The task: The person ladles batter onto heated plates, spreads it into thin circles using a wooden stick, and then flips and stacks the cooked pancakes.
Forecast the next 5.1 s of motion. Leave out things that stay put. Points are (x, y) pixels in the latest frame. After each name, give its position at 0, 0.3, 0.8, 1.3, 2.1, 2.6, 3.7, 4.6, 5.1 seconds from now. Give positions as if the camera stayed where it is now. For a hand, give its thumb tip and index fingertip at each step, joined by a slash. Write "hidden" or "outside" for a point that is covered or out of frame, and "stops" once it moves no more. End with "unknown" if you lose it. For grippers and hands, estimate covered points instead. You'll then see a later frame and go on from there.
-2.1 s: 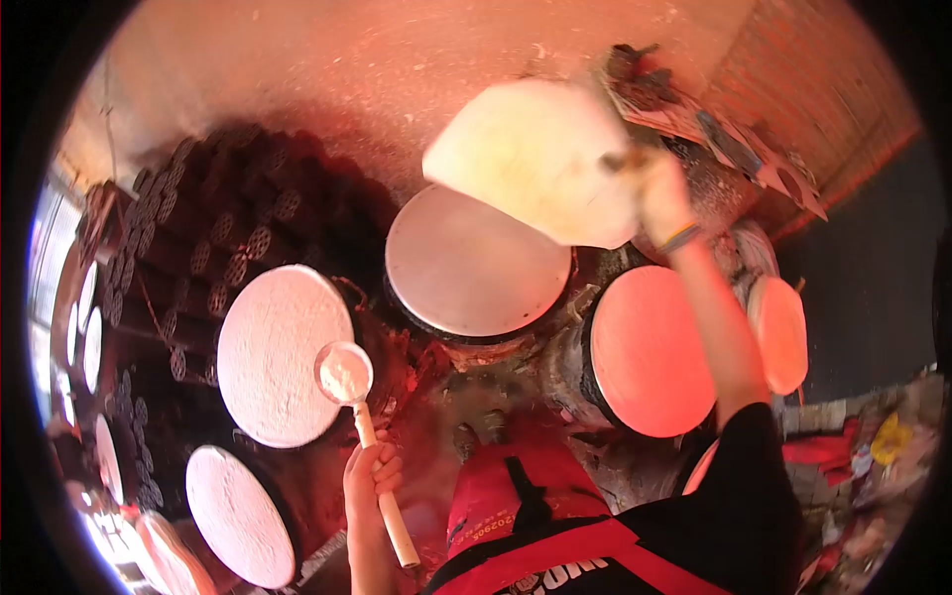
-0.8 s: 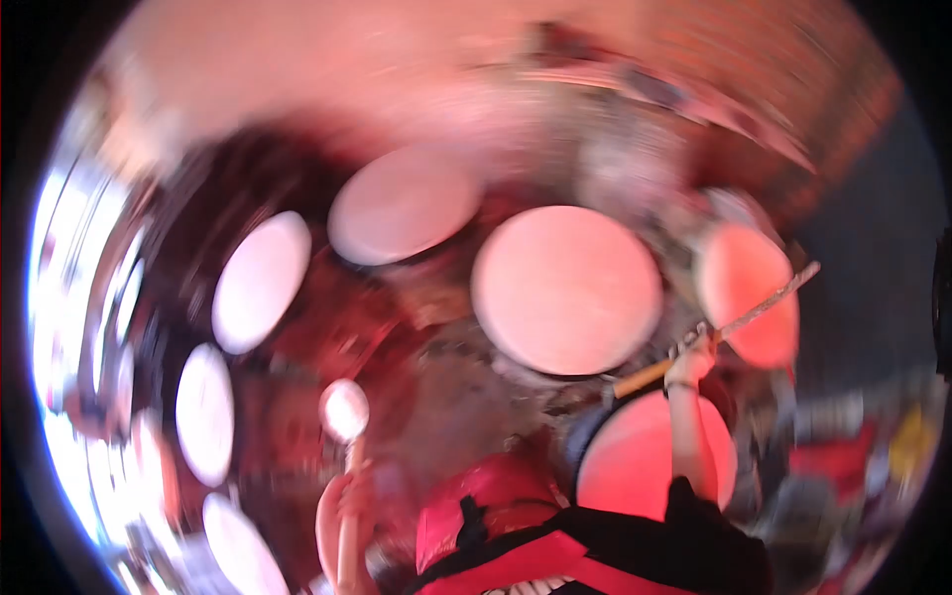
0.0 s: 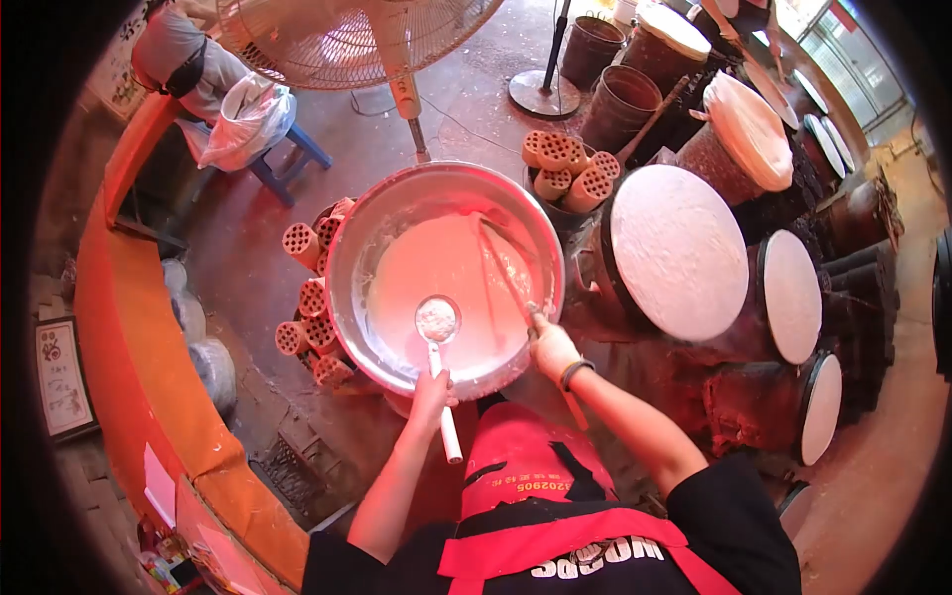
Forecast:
ladle with pale wooden handle: (437, 361) (456, 236) (508, 296) (467, 241) (481, 272) (227, 265) (708, 403) (856, 543) (798, 561)
long flat wooden stick: (533, 315) (565, 345) (583, 354) (581, 339) (566, 319) (548, 251) (747, 446) (835, 569) (764, 575)
left hand: (447, 369)/(443, 368) (449, 251)/(444, 241) (517, 312)/(511, 308) (460, 260)/(453, 252) (488, 274)/(491, 286) (263, 217)/(280, 243) (710, 410)/(703, 409) (850, 549)/(852, 545) (794, 562)/(797, 559)
right hand: (534, 326)/(531, 305) (587, 386)/(589, 359) (611, 392)/(606, 366) (589, 353)/(584, 335) (632, 383)/(623, 342) (600, 346)/(614, 319) (739, 513)/(707, 508) (813, 588)/(820, 584) (754, 574)/(754, 579)

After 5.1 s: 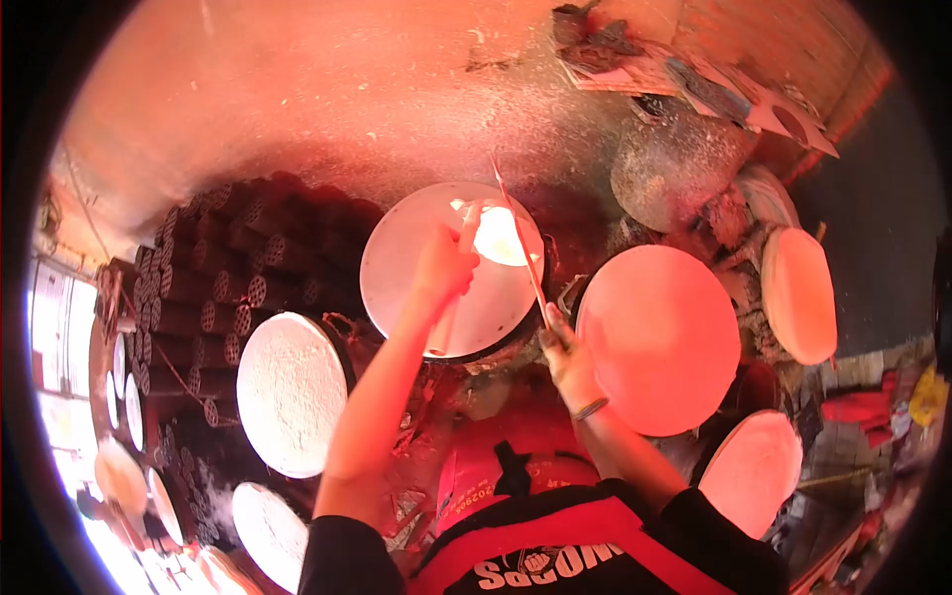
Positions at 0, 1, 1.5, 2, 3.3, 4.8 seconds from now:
ladle with pale wooden handle: (464, 245) (367, 257) (345, 333) (375, 369) (359, 446) (316, 495)
long flat wooden stick: (535, 283) (461, 270) (498, 312) (438, 300) (475, 251) (375, 349)
left hand: (472, 261)/(463, 250) (362, 292)/(357, 279) (349, 343)/(354, 341) (374, 379)/(387, 385) (393, 449)/(391, 454) (337, 512)/(338, 497)
right hand: (545, 331)/(554, 303) (446, 273)/(469, 260) (489, 325)/(504, 311) (439, 314)/(441, 299) (498, 259)/(495, 263) (372, 358)/(378, 345)

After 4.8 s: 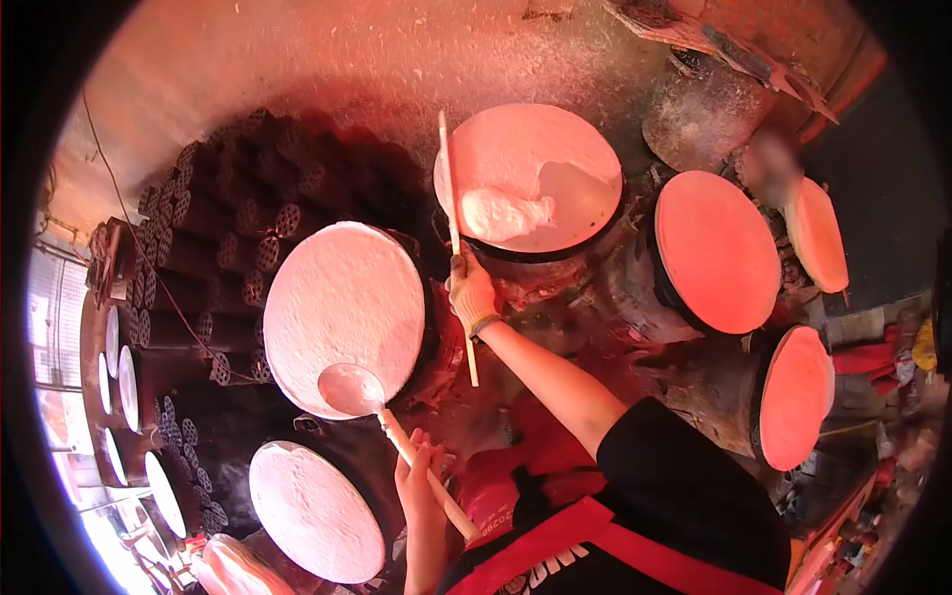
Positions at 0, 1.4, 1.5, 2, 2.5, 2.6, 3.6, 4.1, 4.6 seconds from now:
ladle with pale wooden handle: (390, 427) (540, 333) (548, 329) (546, 318) (546, 321) (530, 299) (484, 303) (493, 391) (544, 423)
long flat wooden stick: (457, 250) (623, 213) (600, 227) (609, 231) (600, 216) (604, 227) (562, 299) (645, 248) (537, 323)
left hand: (424, 443)/(416, 429) (581, 353)/(580, 354) (587, 351)/(586, 351) (563, 339)/(567, 338) (563, 341)/(564, 337) (546, 310)/(548, 311) (503, 318)/(498, 324) (502, 403)/(499, 406) (555, 440)/(549, 443)
right hand: (457, 257)/(457, 249) (631, 225)/(616, 221) (605, 233)/(593, 224) (612, 235)/(603, 231) (611, 219)/(608, 208) (632, 257)/(624, 244) (608, 348)/(598, 326) (680, 307)/(676, 282) (585, 385)/(581, 348)

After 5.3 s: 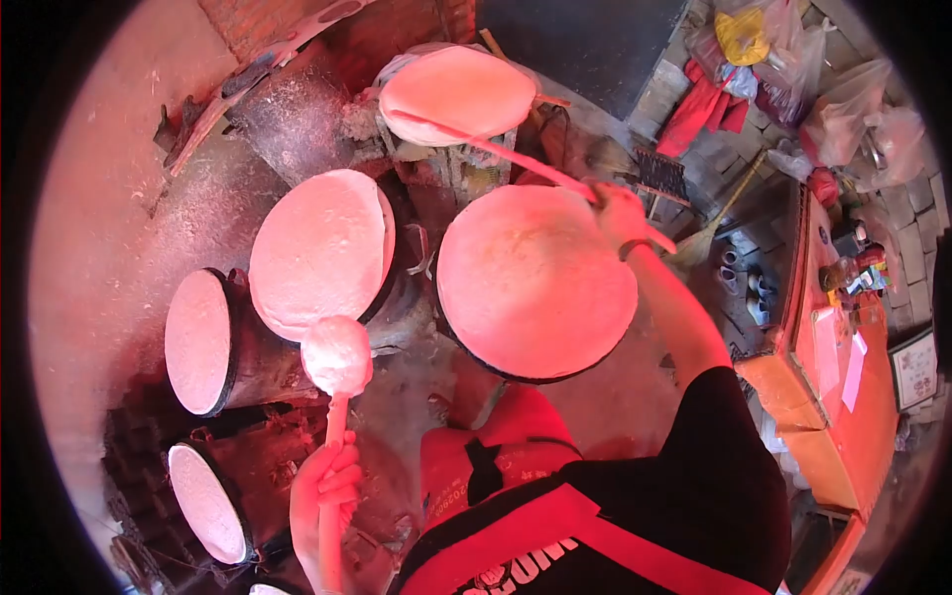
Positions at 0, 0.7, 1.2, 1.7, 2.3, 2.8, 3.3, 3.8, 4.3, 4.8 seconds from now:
ladle with pale wooden handle: (336, 416) (286, 255) (249, 199) (294, 222) (600, 267) (557, 226) (461, 375) (416, 443) (444, 466) (474, 485)
long flat wooden stick: (543, 171) outside (391, 135) (444, 125) (654, 311) (618, 290) (570, 293) (573, 298) (615, 281) (610, 295)
thin round cooked pancake: (535, 280) (560, 78) (455, 90) stops
left hand: (327, 444)/(345, 433) (277, 273)/(292, 267) (239, 219)/(252, 218) (289, 246)/(306, 246) (598, 286)/(594, 272) (556, 257)/(546, 239) (454, 386)/(467, 388) (433, 455)/(431, 464) (464, 465)/(465, 470) (489, 477)/(491, 479)
right hand: (587, 198)/(593, 189) outside (431, 127)/(425, 116) (465, 159)/(469, 162) (674, 366)/(671, 340) (618, 308)/(623, 284) (565, 299)/(576, 282) (577, 319)/(582, 301) (616, 311)/(612, 297) (622, 311)/(609, 301)

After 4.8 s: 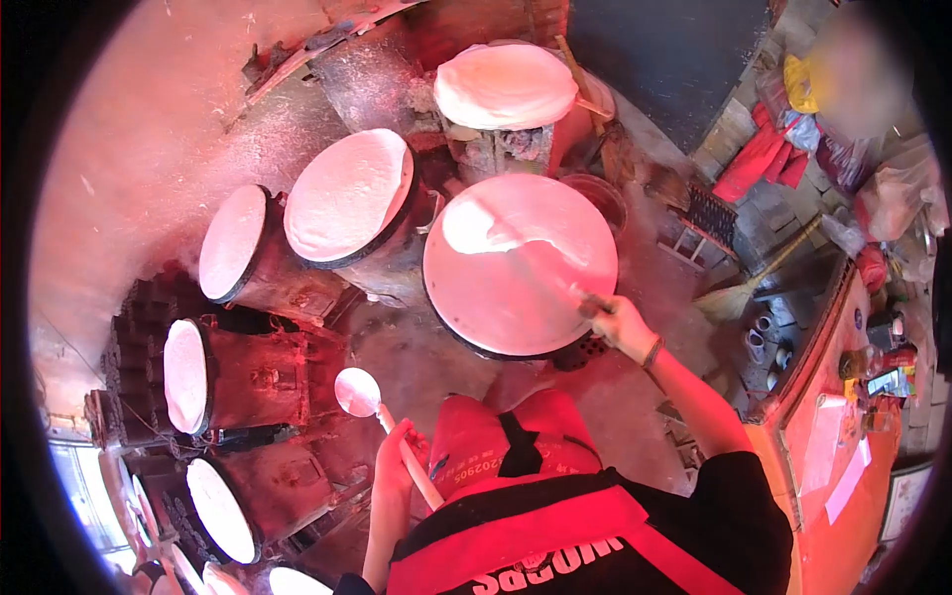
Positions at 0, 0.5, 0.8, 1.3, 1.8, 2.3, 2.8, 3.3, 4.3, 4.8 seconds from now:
ladle with pale wooden handle: (387, 421) (387, 435) (389, 429) (351, 381) (288, 426) (301, 421) (354, 412) (390, 420) (390, 401) (406, 376)
long flat wooden stick: (573, 290) (578, 282) (550, 331) (498, 386) (416, 289) (456, 364) (502, 381) (595, 317) (507, 345) (519, 361)
left hand: (403, 420)/(405, 424) (406, 445)/(412, 440) (407, 439)/(412, 437) (364, 400)/(366, 396) (298, 443)/(303, 438) (312, 439)/(317, 433) (367, 435)/(371, 428) (406, 441)/(408, 433) (394, 427)/(393, 426) (409, 394)/(408, 398)
right hand: (578, 308)/(574, 298) (584, 301)/(573, 283) (581, 363)/(568, 344) (521, 446)/(522, 425) (406, 297)/(422, 285) (459, 350)/(468, 338) (497, 380)/(500, 366) (594, 335)/(594, 318) (503, 367)/(518, 352) (523, 402)/(533, 380)

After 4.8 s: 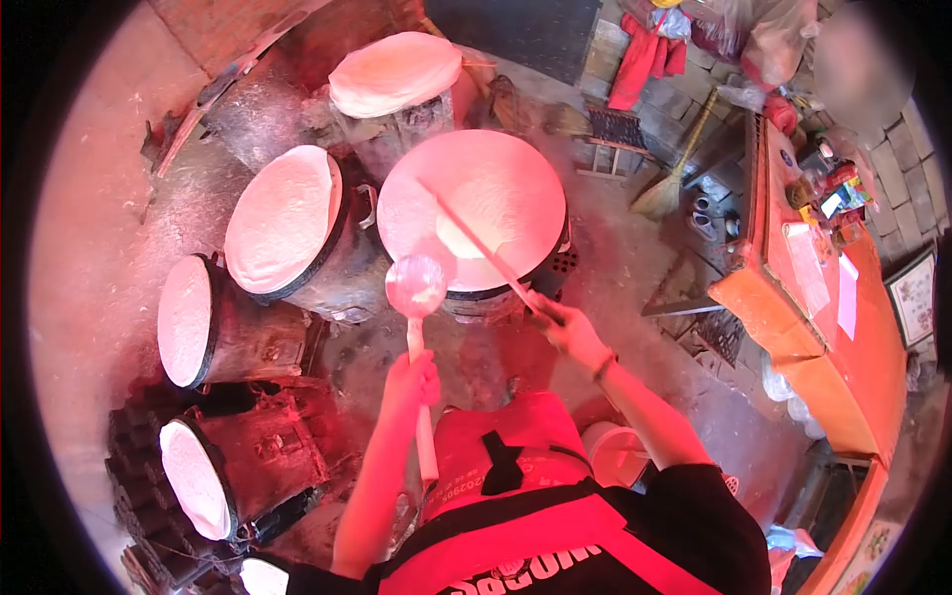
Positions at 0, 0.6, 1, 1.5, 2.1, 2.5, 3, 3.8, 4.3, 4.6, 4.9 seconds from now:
ladle with pale wooden handle: (416, 338) (400, 298) (353, 386) (274, 443) (204, 349) (231, 335) (270, 415) (608, 576) outside outside outside
long flat wooden stick: (513, 283) (548, 263) (469, 340) (252, 310) outside (461, 39) (440, 85) outside outside outside outside
thin round cooked pancake: (281, 219) (281, 219) (281, 219) (274, 224) (290, 74) (389, 51) (379, 74) hidden hidden hidden hidden
left hand: (427, 354)/(427, 360) (405, 306)/(417, 302) (362, 397)/(365, 395) (283, 448)/(286, 444) (209, 354)/(210, 358) (233, 349)/(239, 338) (275, 436)/(280, 417) (606, 574)/(594, 583) outside outside outside
right hand: (535, 317)/(533, 297) (537, 291)/(535, 270) (511, 376)/(496, 344) (278, 297)/(271, 286) (289, 15)/(301, 14) (441, 45)/(440, 50) (420, 94)/(419, 96) outside (532, 583)/outside (535, 590)/outside outside

